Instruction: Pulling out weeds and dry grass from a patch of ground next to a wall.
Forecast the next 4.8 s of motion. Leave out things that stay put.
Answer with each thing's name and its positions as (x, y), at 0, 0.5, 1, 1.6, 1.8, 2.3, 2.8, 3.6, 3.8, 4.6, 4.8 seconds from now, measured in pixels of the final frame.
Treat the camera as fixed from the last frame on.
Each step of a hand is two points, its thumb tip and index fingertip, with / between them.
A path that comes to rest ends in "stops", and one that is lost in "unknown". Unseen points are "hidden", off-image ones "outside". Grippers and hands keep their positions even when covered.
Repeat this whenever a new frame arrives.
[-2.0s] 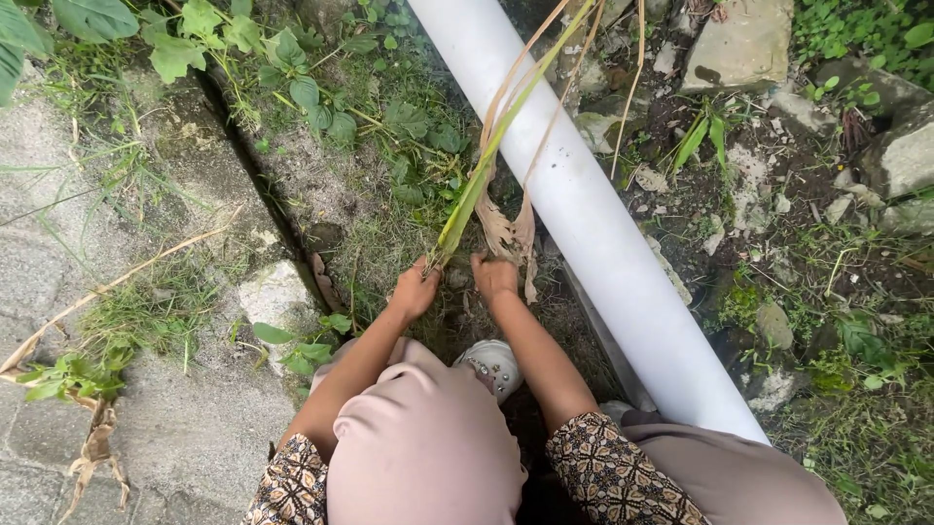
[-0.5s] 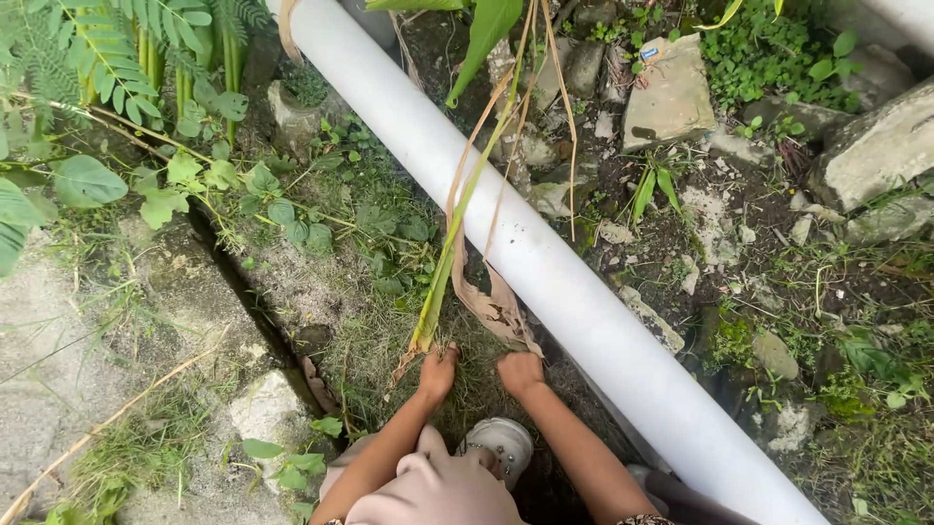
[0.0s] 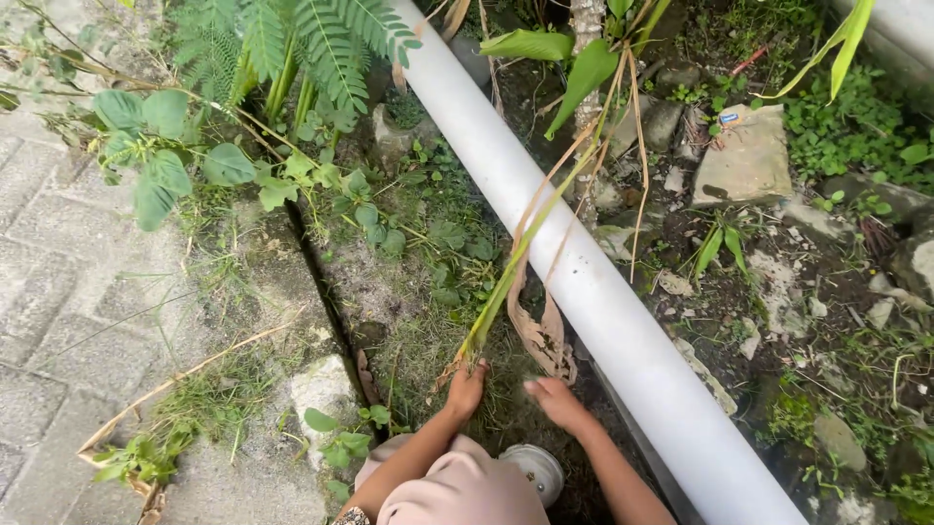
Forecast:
bunch of thin grass: (470, 365) (409, 343) (349, 333) (380, 333) (362, 325) (358, 320) (345, 300) (416, 312) (417, 310) (411, 326) (423, 336)
left hand: (483, 361)/(484, 364) (413, 334)/(422, 329) (352, 323)/(357, 327) (387, 321)/(380, 323) (371, 319)/(378, 331) (362, 316)/(372, 326) (351, 295)/(353, 300) (428, 307)/(423, 310) (428, 309)/(424, 310) (402, 312)/(403, 313) (413, 318)/(409, 325)
right hand: (525, 380)/(535, 399) (440, 394)/(428, 360) (478, 365)/(486, 353) (447, 397)/(430, 336) (436, 381)/(421, 363) (507, 370)/(498, 375) (430, 356)/(420, 341) (528, 353)/(533, 337) (523, 356)/(522, 348) (455, 351)/(460, 320) (496, 372)/(523, 343)

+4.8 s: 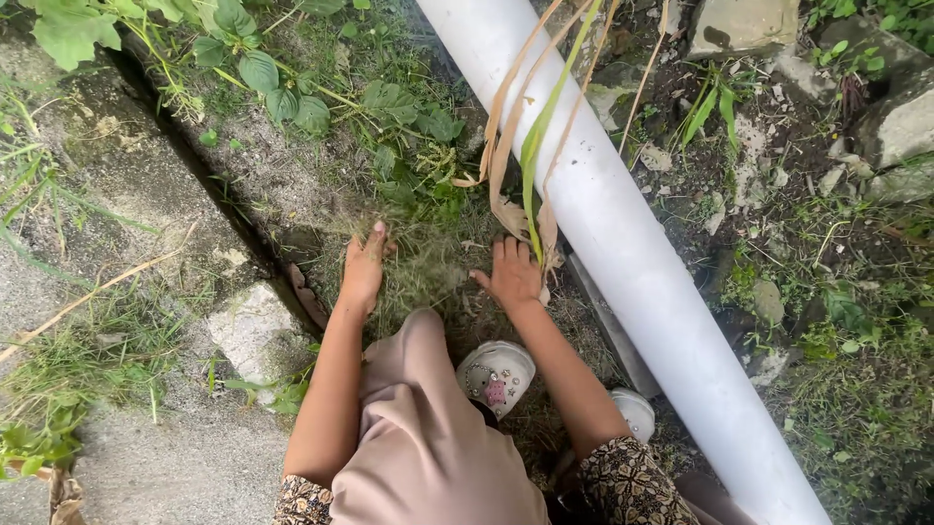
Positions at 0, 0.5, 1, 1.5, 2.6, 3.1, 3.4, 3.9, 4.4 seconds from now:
bunch of thin grass: (382, 242) (407, 247) (435, 238) (386, 229) (415, 289) (438, 242) (432, 248) hidden hidden
bunch of long dry brown leaves: (499, 190) (499, 190) (499, 190) (475, 174) (453, 274) (453, 262) (437, 251) (463, 265) (429, 289)
left hand: (369, 224)/(361, 226) (412, 236)/(414, 237) (443, 236)/(421, 223) (382, 212)/(356, 229) (442, 277)/(441, 270) (474, 236)/(447, 228) (451, 237)/(457, 243) (479, 251)/(489, 245) (451, 272)/(459, 269)
right hand: (473, 274)/(502, 238) (490, 261)/(489, 265) (449, 274)/(448, 259) (467, 174)/(449, 185) (536, 191)/(534, 162) (463, 303)/(474, 259) (527, 270)/(545, 248) (475, 314)/(467, 321) (447, 308)/(444, 307)

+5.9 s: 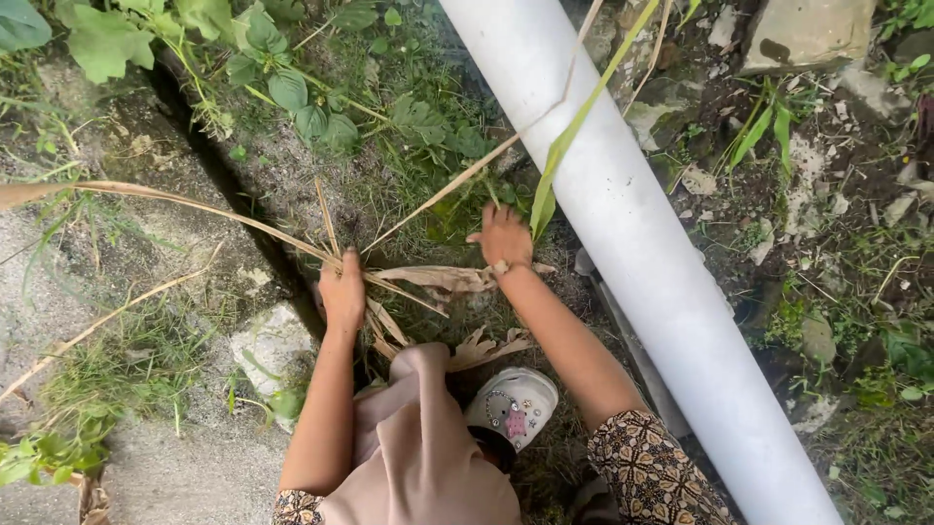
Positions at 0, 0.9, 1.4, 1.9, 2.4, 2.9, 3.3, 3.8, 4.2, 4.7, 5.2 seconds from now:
bunch of thin grass: hidden hidden hidden hidden hidden (401, 276) (351, 275) (355, 278) (409, 250) (25, 496) outside
bunch of long dry brown leaves: (350, 265) (404, 275) (405, 278) (405, 282) (408, 285) (384, 270) (331, 273) (335, 277) (409, 247) outside outside
left hand: (350, 251)/(349, 256) (428, 269)/(420, 282) (427, 274)/(420, 286) (428, 280)/(417, 300) (430, 281)/(423, 298) (408, 269)/(399, 275) (348, 263)/(342, 275) (351, 271)/(354, 274) (420, 259)/(417, 248) outside outside
right hand: (467, 235)/(491, 197) (473, 264)/(491, 215) (517, 282)/(491, 270) (479, 266)/(510, 229) (504, 278)/(495, 268) (439, 290)/(439, 256) (442, 272)/(395, 238) (445, 279)/(416, 264) (430, 297)/(435, 261) outside outside

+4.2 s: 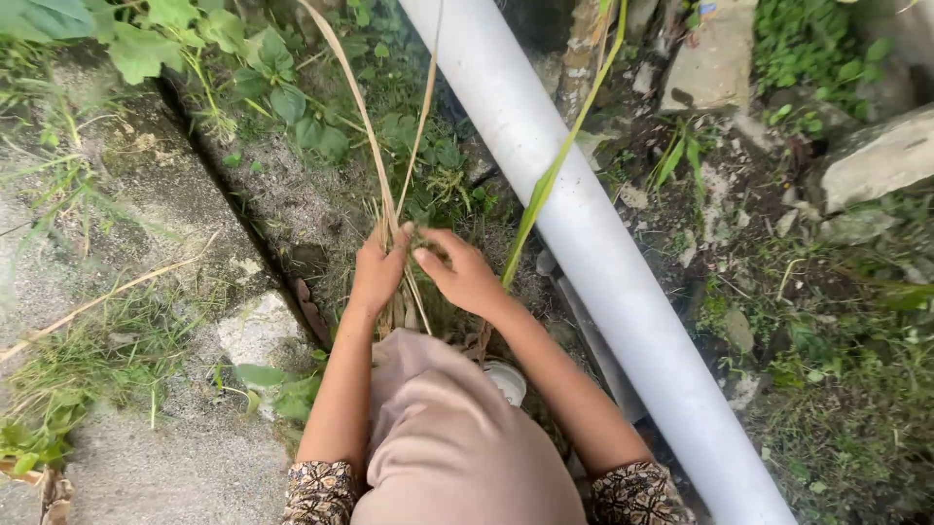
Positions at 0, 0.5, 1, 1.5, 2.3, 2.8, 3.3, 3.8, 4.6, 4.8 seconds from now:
bunch of thin grass: (387, 245) (3, 458) outside stops
bunch of long dry brown leaves: (391, 233) outside (183, 460) stops
left hand: (406, 229)/(402, 224) outside outside (307, 476)/(284, 444) (515, 335)/(524, 318) (442, 287)/(432, 262) (422, 284)/(418, 270) (412, 331)/(409, 321) (426, 314)/(395, 272) (395, 301)/(391, 286)
right hand: (418, 254)/(420, 229) outside outside outside/(230, 473) (528, 351)/(525, 343) (451, 288)/(448, 275) (456, 310)/(459, 313) (474, 320)/(454, 286) (446, 305)/(457, 265) (425, 304)/(424, 261)

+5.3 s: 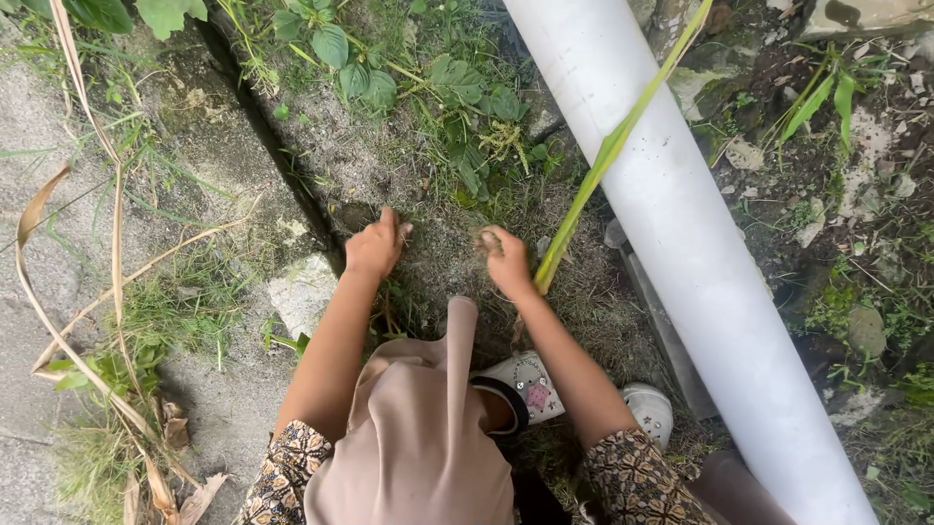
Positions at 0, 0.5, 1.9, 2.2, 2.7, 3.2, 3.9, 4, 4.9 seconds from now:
small green weed tuft: (537, 156) (537, 156) (529, 163) (535, 175) (570, 232) (578, 250) (535, 247) (452, 268) hidden
left hand: (408, 226)/(389, 220) (422, 236)/(431, 216) (464, 221)/(459, 231) (462, 227)/(457, 239) (460, 215)/(459, 231) (475, 196)/(469, 215) (490, 218)/(485, 222) (438, 222)/(436, 222) (394, 302)/(373, 264)
right hand: (482, 241)/(475, 236) (473, 260)/(499, 243) (481, 153)/(511, 181) (505, 185)/(519, 181) (562, 245)/(564, 241) (564, 255)/(564, 244) (511, 239)/(523, 228) (459, 252)/(469, 226) (452, 290)/(426, 259)

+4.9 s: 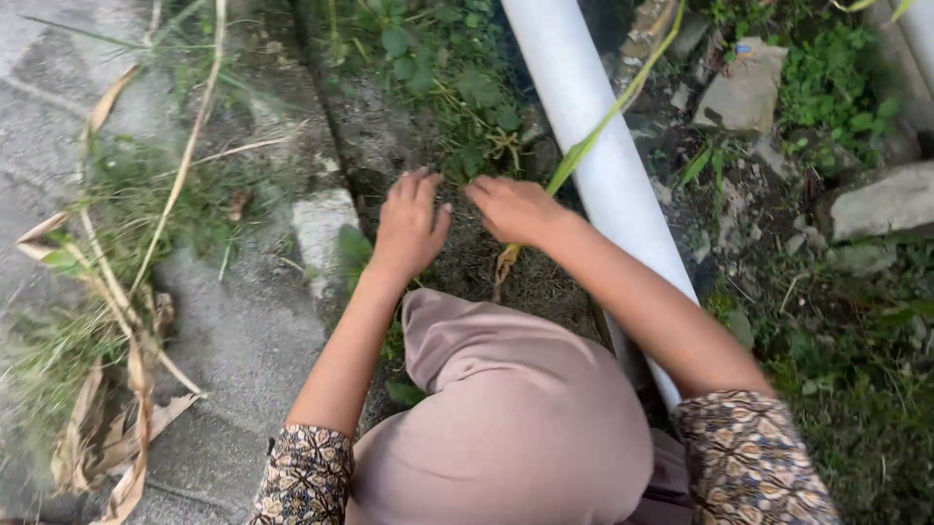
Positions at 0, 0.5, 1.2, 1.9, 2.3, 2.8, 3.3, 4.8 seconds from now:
small dry leaf scrap: (504, 267) hidden hidden hidden (558, 268) (524, 272) (519, 257) hidden
left hand: (446, 210)/(437, 177) (516, 239)/(521, 217) (503, 240)/(501, 230) (511, 211)/(510, 211) (528, 239)/(528, 237) (515, 234)/(515, 232) (518, 233)/(518, 230) (597, 183)/(610, 132)
right hand: (486, 215)/(468, 191) (544, 268)/(557, 240) (533, 253)/(529, 251) (501, 233)/(496, 225) (570, 262)/(568, 257) (553, 275)/(544, 258) (528, 273)/(526, 252) (608, 202)/(609, 105)

